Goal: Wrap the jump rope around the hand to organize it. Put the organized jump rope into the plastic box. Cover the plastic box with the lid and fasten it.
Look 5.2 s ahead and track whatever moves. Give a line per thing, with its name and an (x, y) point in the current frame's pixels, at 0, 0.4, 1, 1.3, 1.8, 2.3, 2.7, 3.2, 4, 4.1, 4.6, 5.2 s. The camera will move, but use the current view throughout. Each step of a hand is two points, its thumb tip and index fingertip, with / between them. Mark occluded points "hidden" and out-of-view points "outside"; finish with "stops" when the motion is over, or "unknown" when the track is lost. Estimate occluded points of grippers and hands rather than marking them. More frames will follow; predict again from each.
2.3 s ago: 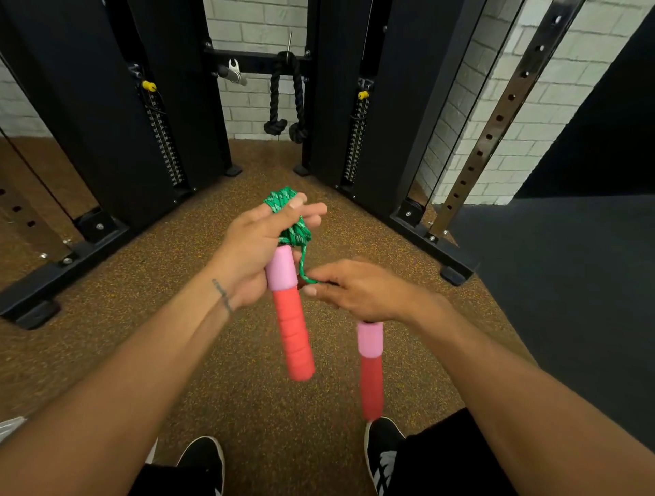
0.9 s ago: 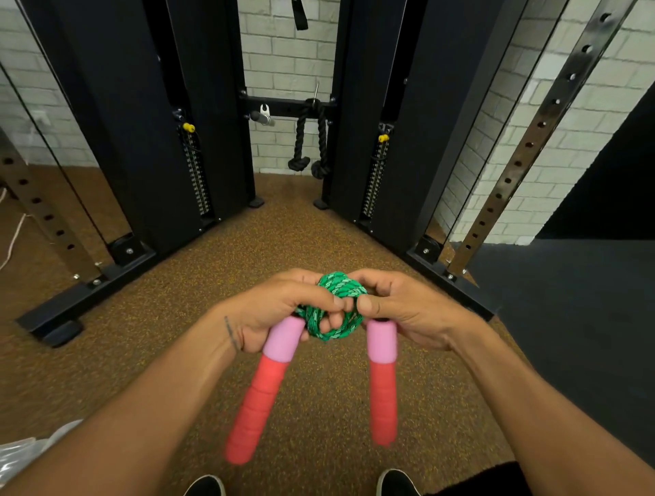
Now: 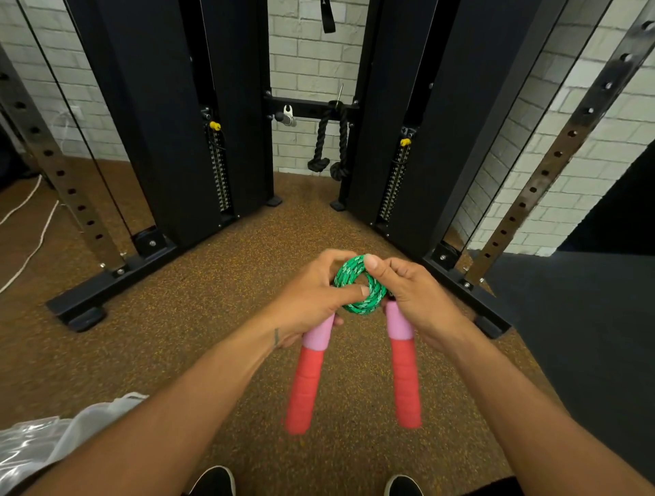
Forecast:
green jump rope with red and pink handles: (359, 285) (346, 279) (238, 291) (178, 335) (93, 429) (129, 444) (141, 457) (132, 459) stops
clear plastic lid with white handle: (29, 448) (29, 448) (29, 448) (29, 448) (29, 448) (29, 448) (29, 448) (29, 448) (29, 448) (29, 448) (29, 448) outside
left hand: (369, 290)/(363, 262) (345, 268)/(355, 251) (221, 290)/(229, 252) (165, 341)/(151, 315) (78, 432)/(77, 414) (111, 444)/(116, 427) (125, 462)/(128, 441) (115, 469)/(114, 454) (74, 460)/(80, 451) (37, 455)/(44, 450) outside outside
right hand: (366, 258)/(362, 283) (358, 252)/(345, 273) (229, 290)/(224, 285) (179, 334)/(176, 321) (97, 427)/(100, 410) (128, 445)/(127, 436) (135, 461)/(135, 464) (130, 460)/(145, 446) (81, 459)/(81, 451) (72, 452)/(68, 449) (44, 424)/(54, 425) (74, 421)/(78, 416)

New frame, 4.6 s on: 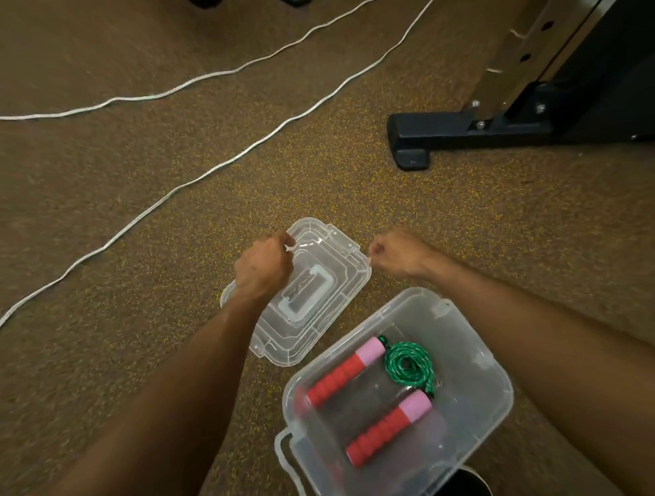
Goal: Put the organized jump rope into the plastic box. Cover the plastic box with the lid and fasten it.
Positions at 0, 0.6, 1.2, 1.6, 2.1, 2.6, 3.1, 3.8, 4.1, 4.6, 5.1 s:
clear plastic lid with white handle: (300, 292) (303, 287) (369, 302) (403, 387) (405, 415) (404, 405) (399, 397) (404, 398) (405, 400) (407, 404) (413, 444)
left hand: (293, 248)/(293, 240) (276, 239)/(282, 228) (441, 268)/(407, 245) (464, 402)/(468, 355) (485, 457)/(486, 421) (481, 457)/(478, 383) (464, 457)/(490, 384) (480, 463)/(483, 369) (476, 458)/(478, 368) (484, 463)/(475, 367) (345, 417)/(289, 371)
right hand: (371, 260)/(373, 265) (375, 267)/(374, 260) (429, 274)/(413, 266) (488, 303)/(468, 294) (486, 372)/(484, 342) (490, 347)/(484, 345) (490, 346)/(479, 354) (492, 345)/(484, 332) (478, 357)/(487, 325) (483, 362)/(486, 330) outside/(358, 430)

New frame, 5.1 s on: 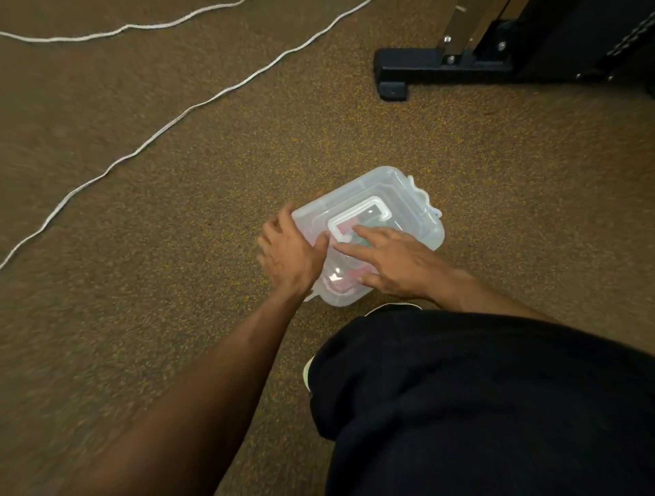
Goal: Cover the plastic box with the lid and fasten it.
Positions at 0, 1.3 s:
left hand: (327, 233)/(290, 208) (318, 249)/(275, 251)
right hand: (355, 275)/(335, 238) (337, 284)/(330, 239)

